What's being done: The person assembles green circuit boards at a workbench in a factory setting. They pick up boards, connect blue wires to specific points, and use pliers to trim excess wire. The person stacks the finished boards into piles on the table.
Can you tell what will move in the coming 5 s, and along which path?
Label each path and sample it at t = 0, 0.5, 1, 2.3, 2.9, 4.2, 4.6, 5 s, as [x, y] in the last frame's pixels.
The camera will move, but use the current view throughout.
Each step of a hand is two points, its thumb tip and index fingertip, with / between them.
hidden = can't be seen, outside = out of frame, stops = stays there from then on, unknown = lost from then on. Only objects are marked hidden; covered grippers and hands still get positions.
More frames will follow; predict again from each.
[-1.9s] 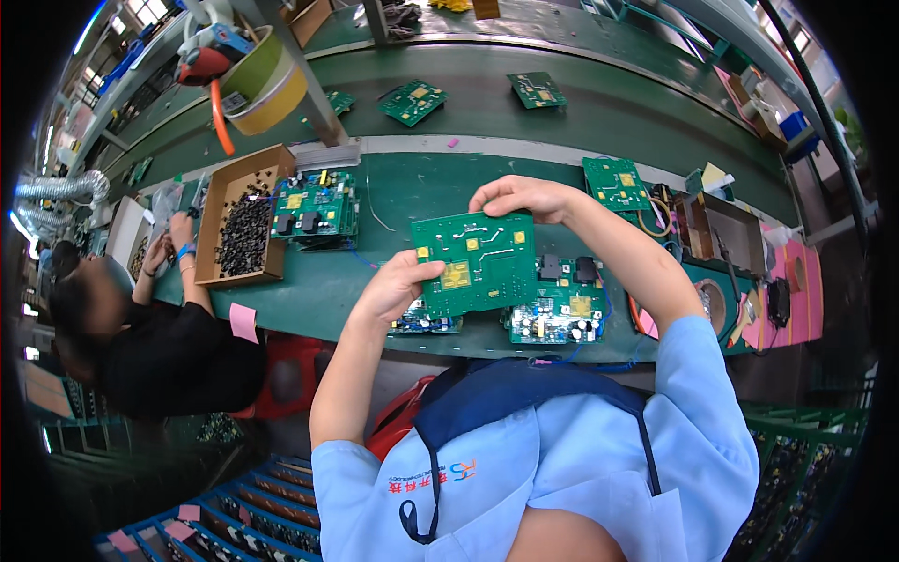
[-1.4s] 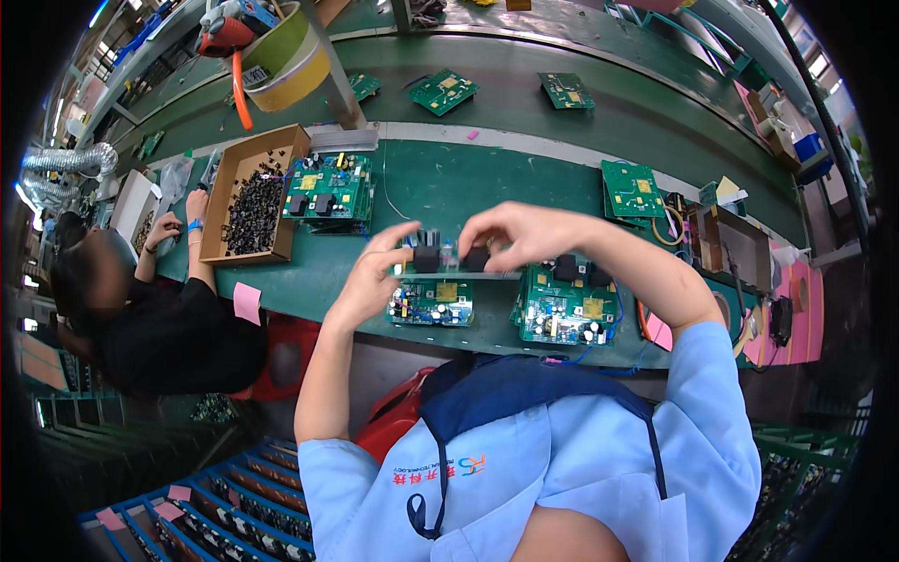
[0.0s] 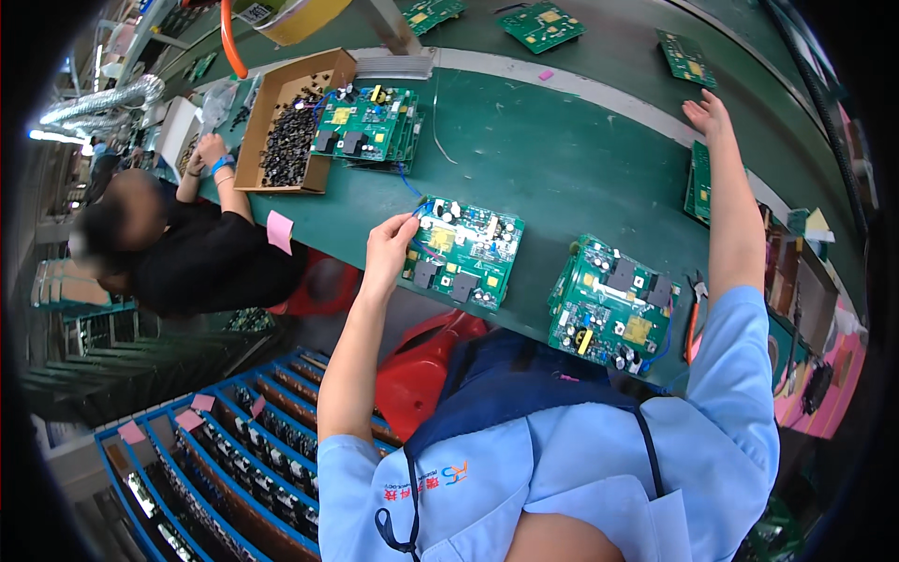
green circuit board: [462, 253] [462, 249] [459, 253] [453, 294] stops
green circuit board: [685, 59] [708, 59] [731, 60] [494, 227] [488, 269] [486, 269] [520, 226] [526, 249]
left hand: [417, 221]/[421, 219] [420, 213]/[419, 209] [409, 215]/[419, 215] [464, 185]/[488, 172] [470, 194]/[490, 189] [483, 212]/[501, 200] [434, 135]/[470, 145] [465, 127]/[510, 157]
right hand: [698, 87]/[701, 102] [702, 77]/[693, 80] [691, 80]/[690, 79] [601, 176]/[585, 167] [594, 206]/[580, 198] [599, 206]/[585, 199] [601, 195]/[591, 193] [601, 208]/[602, 206]

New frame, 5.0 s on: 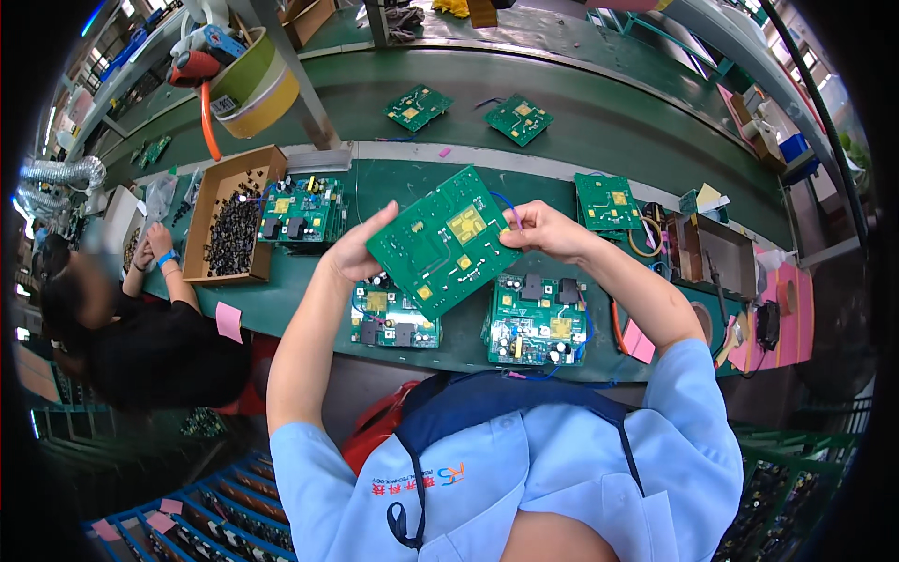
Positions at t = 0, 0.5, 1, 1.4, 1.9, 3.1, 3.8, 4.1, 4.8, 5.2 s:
green circuit board: [445, 240] [448, 231] [415, 258] [394, 309] [398, 305] [404, 313] stops
green circuit board: [518, 119] [518, 119] [518, 119] [518, 119] [531, 118] [418, 205] [469, 228] [458, 229] [454, 235] [449, 233]
left hand: [389, 199]/[425, 218] [406, 211]/[420, 236] [386, 311]/[382, 273] [378, 359]/[372, 326] [376, 353]/[372, 314] [346, 240]/[387, 250] [416, 255]/[436, 236] [413, 252]/[434, 235] [424, 233]/[441, 230] [421, 232]/[436, 230]
right hand: [501, 239]/[502, 238] [499, 230]/[502, 235] [524, 155]/[517, 152] [555, 144]/[551, 146] [568, 138]/[561, 137] [506, 156]/[485, 165] [512, 163]/[497, 176] [504, 165]/[492, 178] [499, 172]/[489, 185] [494, 182]/[478, 185]

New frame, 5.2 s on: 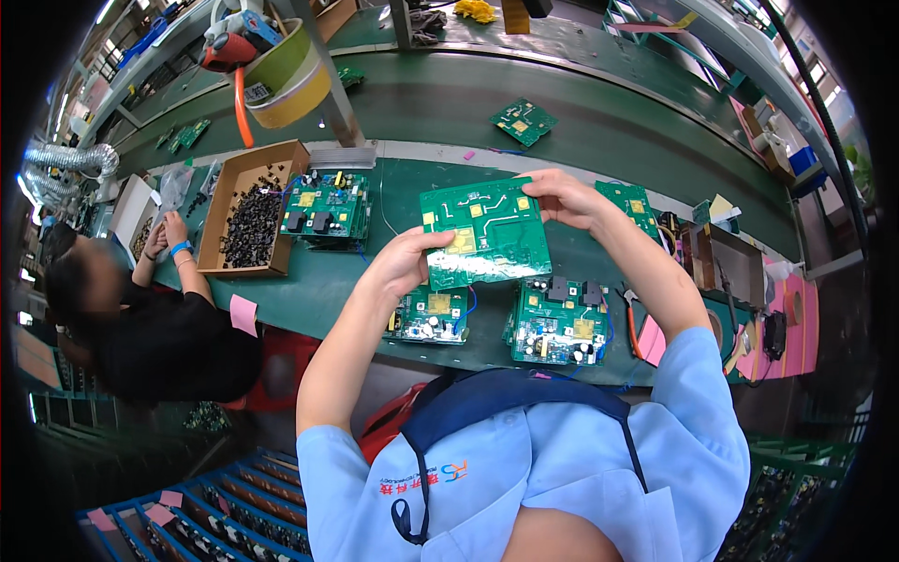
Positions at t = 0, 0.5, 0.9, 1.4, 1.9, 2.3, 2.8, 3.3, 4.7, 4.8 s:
green circuit board: [485, 232] [427, 262] [419, 293] [423, 304] stops
green circuit board: [524, 122] [524, 122] [524, 122] [524, 122] [524, 122] [544, 111] [547, 107] [586, 105] [583, 237] [584, 239]
left hand: [451, 231]/[465, 230] [396, 286]/[404, 272] [378, 298]/[398, 279] [350, 281]/[349, 263] [402, 333]/[371, 292] [400, 333]/[377, 296] [395, 332]/[368, 291] [376, 246]/[382, 231] [478, 235]/[490, 230] [476, 234]/[490, 236]
right hand: [522, 185]/[506, 188] [502, 263]/[474, 249] [478, 325]/[464, 321] [495, 242]/[484, 230] [561, 145]/[560, 150] [559, 143]/[557, 148] [567, 139]/[563, 141] [567, 155]/[551, 159] [577, 177]/[557, 178] [576, 177]/[557, 179]

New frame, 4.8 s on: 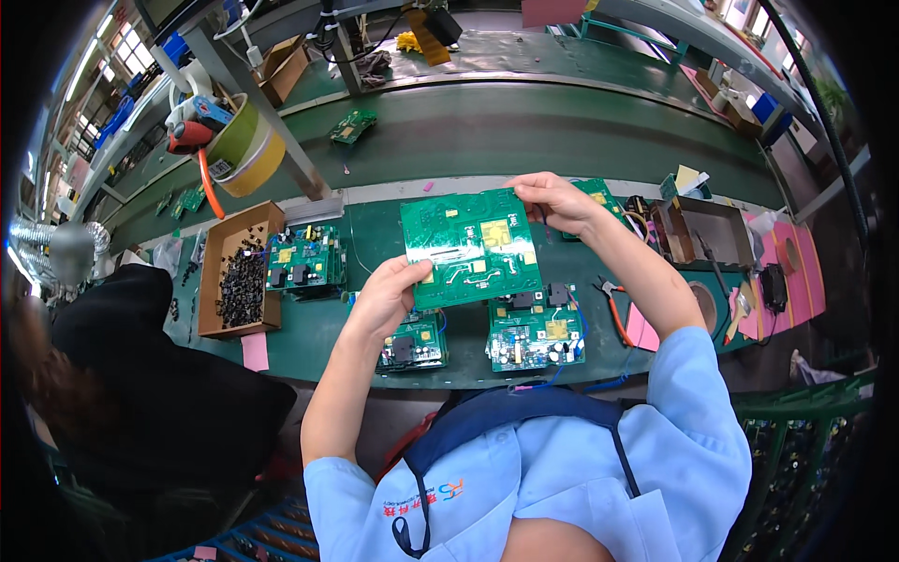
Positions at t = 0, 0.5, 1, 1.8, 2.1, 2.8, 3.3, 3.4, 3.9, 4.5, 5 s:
green circuit board: [471, 247] [479, 246] [476, 251] [462, 254] [470, 253] [539, 313] [538, 325] stops
green circuit board: [353, 126] [353, 126] [353, 126] [353, 126] [353, 126] [353, 126] [353, 126] [353, 126] [353, 126] [430, 70] [412, 86]
left hand: [428, 261]/[443, 260] [429, 261]/[444, 263] [429, 258]/[442, 254] [434, 269]/[444, 262] [444, 270]/[452, 264] [479, 300]/[519, 296] [479, 310]/[508, 303] [467, 286]/[492, 276] [405, 160]/[402, 163] [409, 130]/[413, 147] [405, 152]/[403, 156]
right hand: [515, 187]/[500, 193] [515, 179]/[496, 194] [514, 183]/[495, 197] [506, 203]/[487, 211] [512, 202]/[494, 212] [604, 327]/[593, 321] [598, 352]/[591, 343] [601, 347]/[598, 332] [534, 369]/[535, 327] [533, 372]/[540, 337] [534, 372]/[537, 334]

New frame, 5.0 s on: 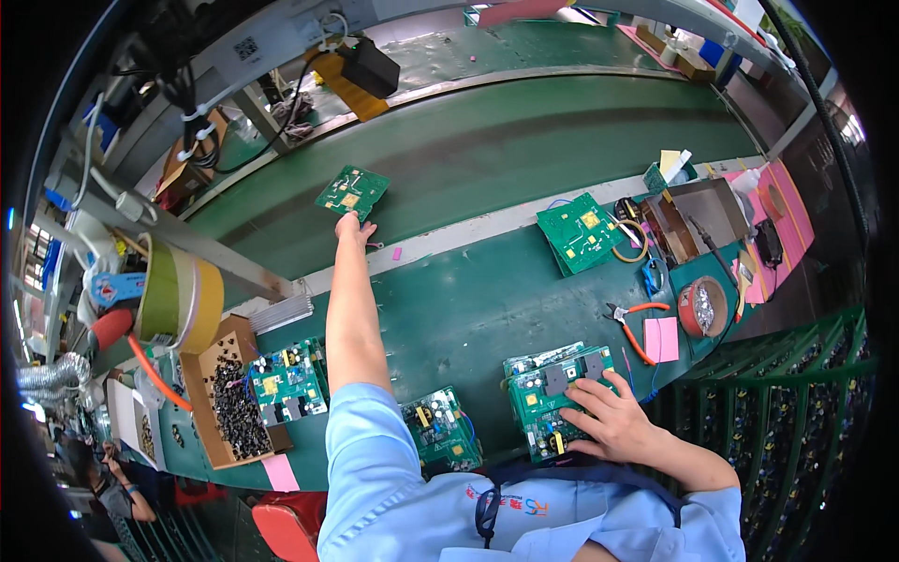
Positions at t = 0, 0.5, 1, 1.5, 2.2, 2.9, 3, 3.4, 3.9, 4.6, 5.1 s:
green circuit board: [353, 192] [412, 194] [611, 259] [667, 266] [693, 279] [674, 321] [676, 321] [638, 289] [539, 300] [529, 312] [557, 324]
left hand: [355, 209]/[354, 213] [373, 226]/[383, 223] [470, 275]/[483, 265] [504, 277]/[516, 266] [508, 282]/[521, 275] [515, 310]/[529, 304] [514, 311]/[528, 304] [478, 278]/[492, 286] [441, 261]/[438, 263] [440, 314]/[434, 312] [446, 281]/[434, 274]
right hand: [574, 448]/[570, 414] [665, 550]/[666, 550] outside unknown

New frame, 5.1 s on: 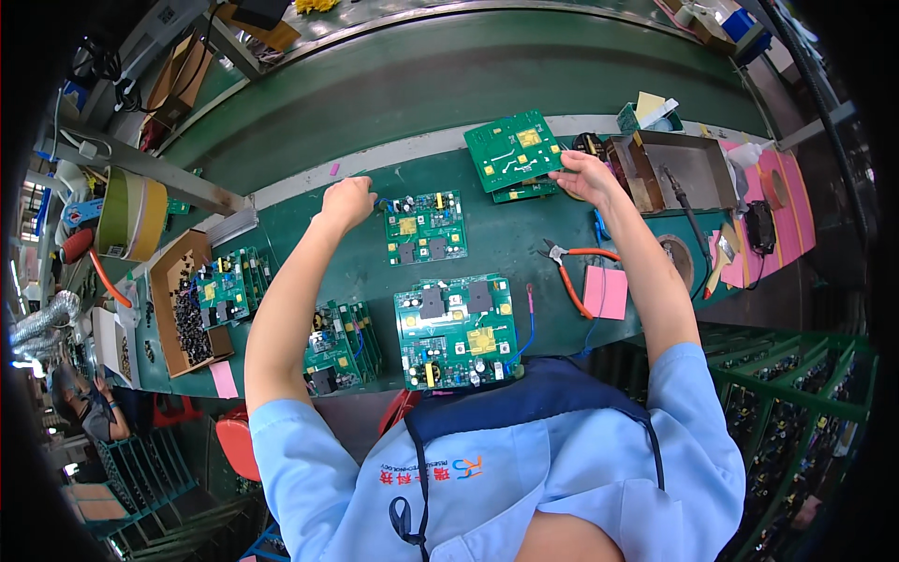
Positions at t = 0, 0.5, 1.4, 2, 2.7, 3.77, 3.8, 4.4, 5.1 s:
green circuit board: [514, 150] [473, 149] [465, 185] [461, 200] [458, 214] [461, 233] [463, 232] [472, 232] [488, 216]
left hand: [375, 198]/[367, 191] [423, 160]/[439, 154] [411, 175]/[430, 176] [412, 193]/[425, 188] [407, 199]/[424, 197] [416, 217]/[426, 210] [419, 218]/[427, 211] [431, 230]/[435, 219] [419, 225]/[422, 210]
right hand: [561, 153]/[555, 153] [534, 162]/[525, 160] [541, 191]/[530, 185] [536, 194]/[517, 195] [534, 215]/[514, 207] [505, 199]/[501, 154] [504, 199]/[500, 155] [521, 198]/[514, 169] [547, 165]/[534, 179]

